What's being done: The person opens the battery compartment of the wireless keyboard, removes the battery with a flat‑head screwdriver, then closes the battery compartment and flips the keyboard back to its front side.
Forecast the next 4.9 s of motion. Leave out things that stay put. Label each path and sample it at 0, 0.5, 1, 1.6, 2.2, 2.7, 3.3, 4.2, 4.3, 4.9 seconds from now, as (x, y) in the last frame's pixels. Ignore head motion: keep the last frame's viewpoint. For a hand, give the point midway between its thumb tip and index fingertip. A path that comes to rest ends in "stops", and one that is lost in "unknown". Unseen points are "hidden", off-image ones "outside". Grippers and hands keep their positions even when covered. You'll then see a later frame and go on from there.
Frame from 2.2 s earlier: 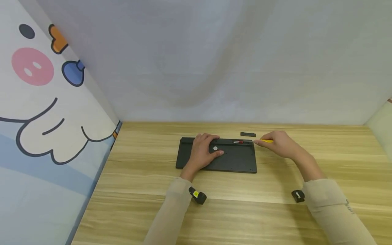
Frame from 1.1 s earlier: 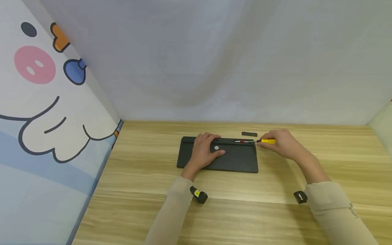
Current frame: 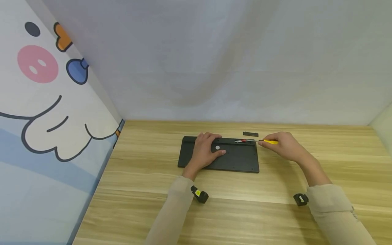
yellow-handled screwdriver: (264, 141) (268, 139) (276, 141) (282, 150) (285, 157) stops
right hand: (254, 143) (258, 141) (265, 142) (273, 149) (273, 153) (273, 150) (261, 140) (244, 140) (242, 140) (238, 140)

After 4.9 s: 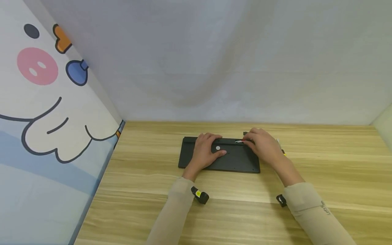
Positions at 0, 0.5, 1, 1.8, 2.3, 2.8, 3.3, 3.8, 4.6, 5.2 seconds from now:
red and silver battery: (241, 142) (243, 141) (250, 138) (265, 135) (269, 134) (272, 134) (272, 134) (272, 133) hidden hidden
right hand: (239, 141) (241, 140) (249, 138) (263, 134) (267, 133) (268, 133) (269, 134) (267, 132) (248, 134) (247, 133)

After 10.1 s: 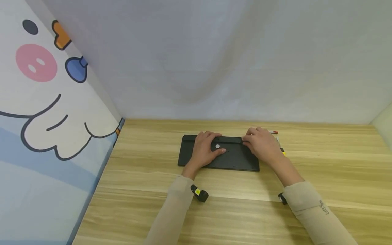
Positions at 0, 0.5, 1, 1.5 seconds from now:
right hand: (238, 140) (239, 141) (247, 143) (264, 148)

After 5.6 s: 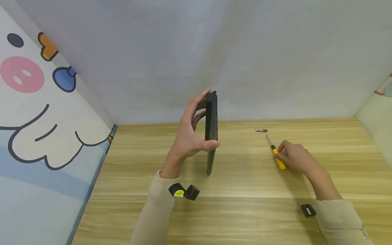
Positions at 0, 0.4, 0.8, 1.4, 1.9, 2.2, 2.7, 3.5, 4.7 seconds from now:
black wireless keyboard: (211, 133) (208, 135) (207, 139) (213, 137) (214, 136) (212, 136) (212, 137) (216, 139) (220, 147)
left hand: (210, 114) (200, 113) (193, 118) (197, 115) (194, 115) (191, 116) (184, 117) (182, 130) (183, 144)
right hand: (269, 152) (270, 151) (255, 149) (231, 151) (226, 156) (225, 157) (230, 154) (242, 150) (248, 147)

